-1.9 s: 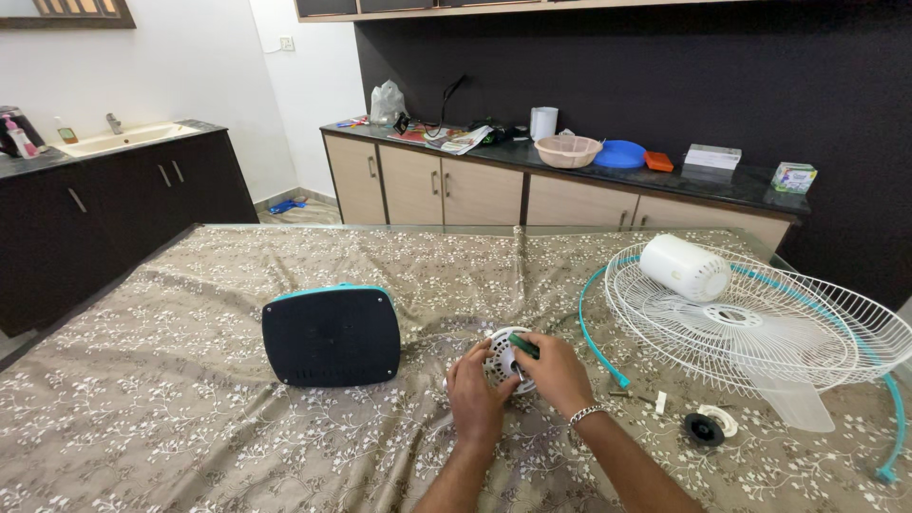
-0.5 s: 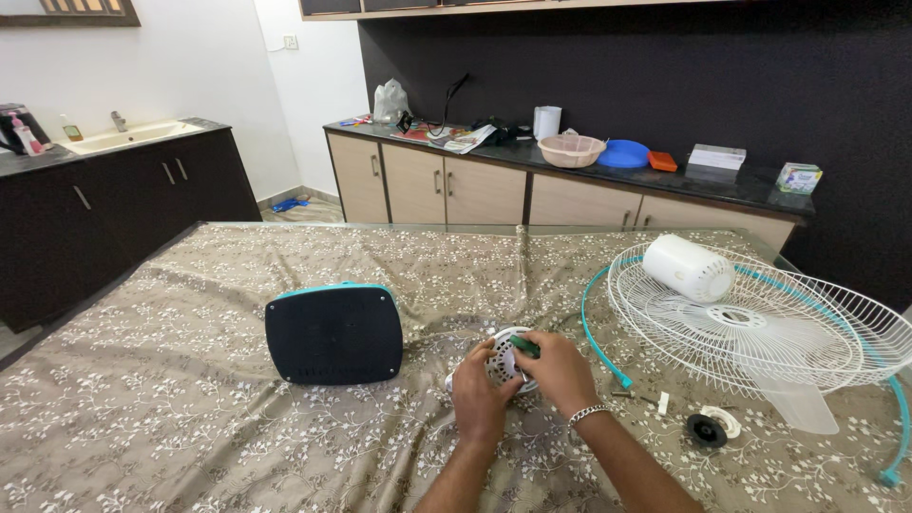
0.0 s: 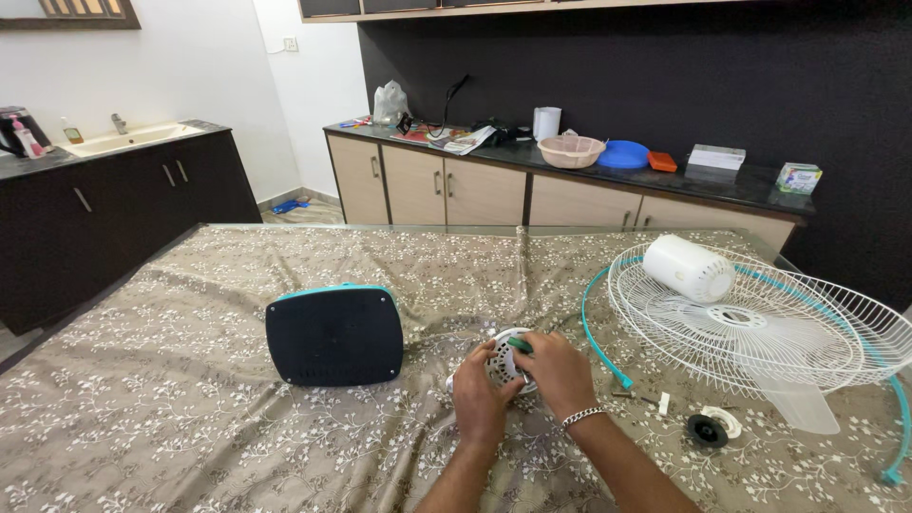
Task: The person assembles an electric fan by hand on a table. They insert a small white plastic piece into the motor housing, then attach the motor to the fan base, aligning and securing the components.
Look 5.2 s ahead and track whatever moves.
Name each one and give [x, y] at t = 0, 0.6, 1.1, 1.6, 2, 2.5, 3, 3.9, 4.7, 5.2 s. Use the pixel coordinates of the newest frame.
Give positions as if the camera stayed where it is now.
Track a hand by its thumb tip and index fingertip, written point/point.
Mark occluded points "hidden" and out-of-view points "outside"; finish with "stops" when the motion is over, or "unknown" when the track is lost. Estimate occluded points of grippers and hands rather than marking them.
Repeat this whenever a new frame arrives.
green-handled screwdriver: [520, 345] [532, 342] [527, 346] [530, 346] [572, 338] [547, 375] [544, 381] [546, 381] hidden hidden
left hand: [525, 382]/[493, 353] [524, 381]/[491, 351] [525, 381]/[492, 352] [525, 380]/[492, 351] [524, 382]/[504, 361] [523, 380]/[512, 369] [525, 382]/[511, 376] [526, 382]/[513, 376] [522, 380]/[511, 374] [513, 371]/[505, 361]
right hand: [513, 353]/[526, 347] [516, 354]/[529, 342] [520, 351]/[529, 344] [516, 350]/[531, 344] [567, 335]/[555, 336] [537, 380]/[539, 362] [539, 384]/[538, 367] [537, 382]/[538, 365] [530, 384]/[518, 358] [521, 390]/[511, 370]

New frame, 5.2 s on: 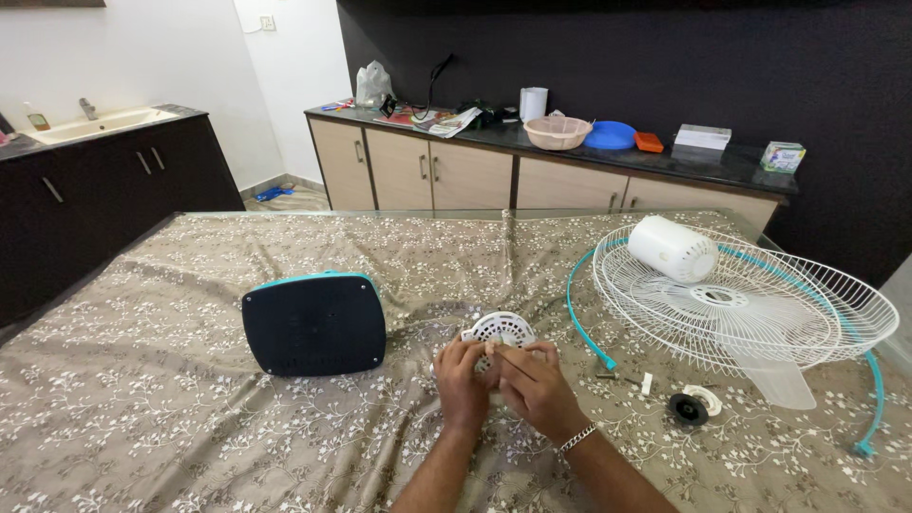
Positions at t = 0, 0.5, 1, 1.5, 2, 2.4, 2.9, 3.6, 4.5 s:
left hand: [497, 358]/[489, 347] [498, 359]/[495, 358] [498, 355]/[496, 355] [505, 361]/[500, 357] [508, 371]/[501, 355] [505, 368]/[498, 356] [505, 371]/[499, 356] [508, 373]/[500, 361] [500, 363]/[498, 354]
right hand: [503, 377]/[492, 358] [499, 367]/[491, 348] [497, 375]/[488, 346] [496, 393]/[490, 356] [505, 375]/[492, 352] stops

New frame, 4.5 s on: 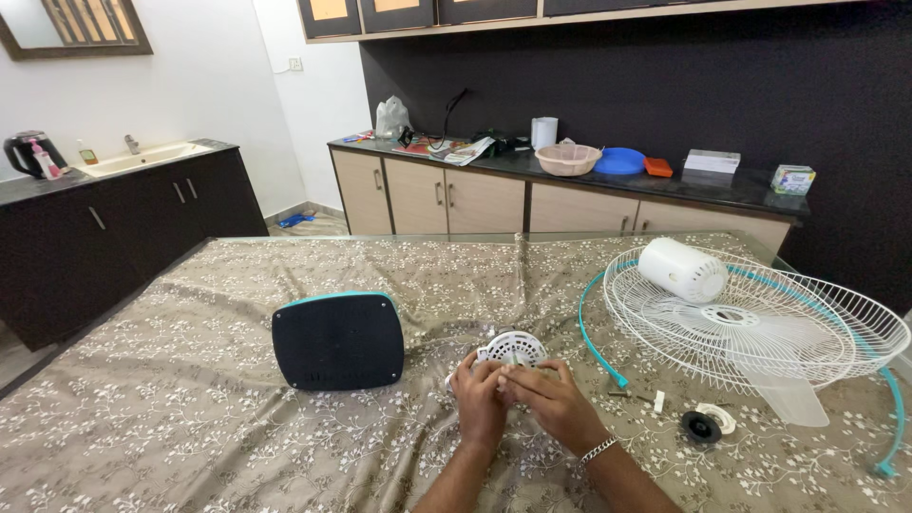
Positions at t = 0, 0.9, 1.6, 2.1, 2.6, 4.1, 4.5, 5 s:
left hand: [514, 379]/[512, 370] [519, 389]/[510, 374] [531, 390]/[494, 354] [521, 393]/[490, 350] [510, 388]/[489, 336] stops
right hand: [520, 395]/[501, 383] [518, 391]/[500, 376] [549, 374]/[535, 361] [532, 391]/[525, 374] [532, 373]/[531, 359] [629, 423]/[637, 415] [637, 416]/[639, 416] [543, 402]/[547, 397]

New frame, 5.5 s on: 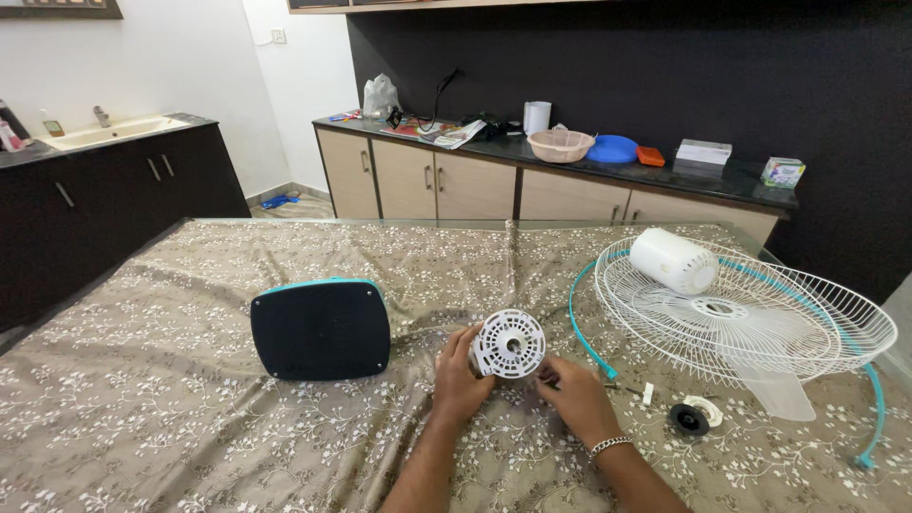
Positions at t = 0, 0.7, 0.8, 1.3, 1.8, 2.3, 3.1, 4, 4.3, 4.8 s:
right hand: [535, 383]/[540, 372] [523, 376]/[522, 362] [521, 369]/[519, 355] [505, 365]/[508, 357] [507, 364]/[507, 357] [510, 369]/[507, 360] [509, 365]/[513, 357] [506, 358]/[510, 349] [507, 356]/[505, 348] [510, 353]/[505, 341]

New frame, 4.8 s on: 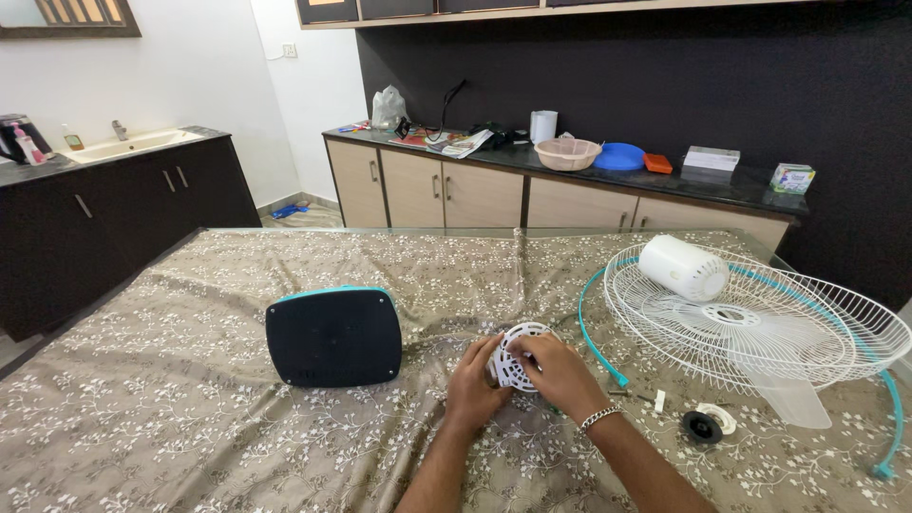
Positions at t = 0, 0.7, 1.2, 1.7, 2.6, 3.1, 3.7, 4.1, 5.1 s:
green-handled screwdriver: hidden hidden [571, 407] [585, 356] [542, 376] [542, 375] [542, 375] hidden hidden
right hand: [520, 360]/[515, 348] [521, 367]/[528, 348] [566, 426]/[559, 401] [585, 360]/[586, 354] [540, 383]/[536, 369] [544, 389]/[532, 363] [548, 390]/[531, 362] [539, 391]/[526, 369] [524, 403]/[517, 383]

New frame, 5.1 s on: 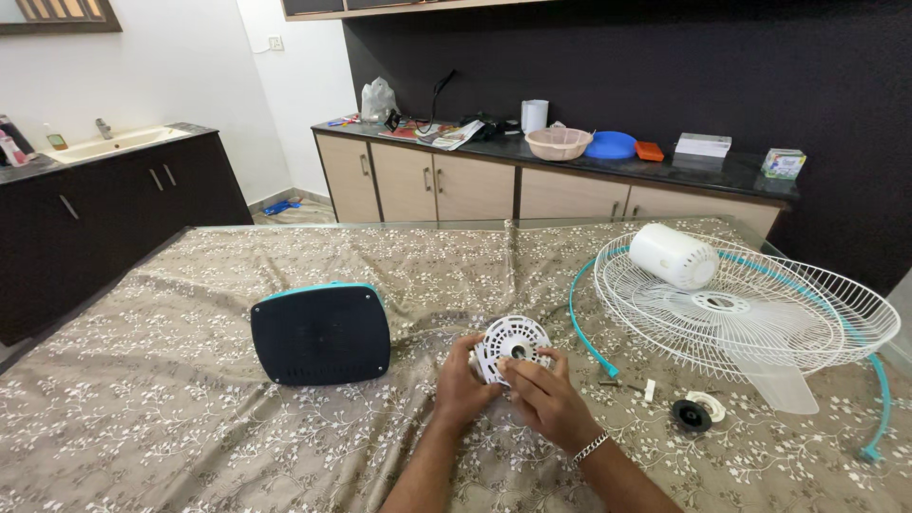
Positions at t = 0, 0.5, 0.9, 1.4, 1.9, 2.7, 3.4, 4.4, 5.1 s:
fan motor with round white vented cover: [514, 348] [522, 364] stops
left hand: [499, 385]/[480, 341] [506, 392]/[489, 349] [504, 395]/[491, 351] [503, 398]/[490, 336] [504, 397]/[495, 337] [507, 399]/[494, 337] [509, 406]/[499, 341] [509, 390]/[490, 334] [509, 396]/[490, 335]
right hand: [512, 394]/[504, 375] [514, 408]/[509, 394] [511, 411]/[506, 400] [510, 408]/[504, 393] [509, 410]/[504, 396] [511, 409]/[503, 395] [513, 411]/[506, 391] [510, 406]/[505, 389] [508, 410]/[502, 398]

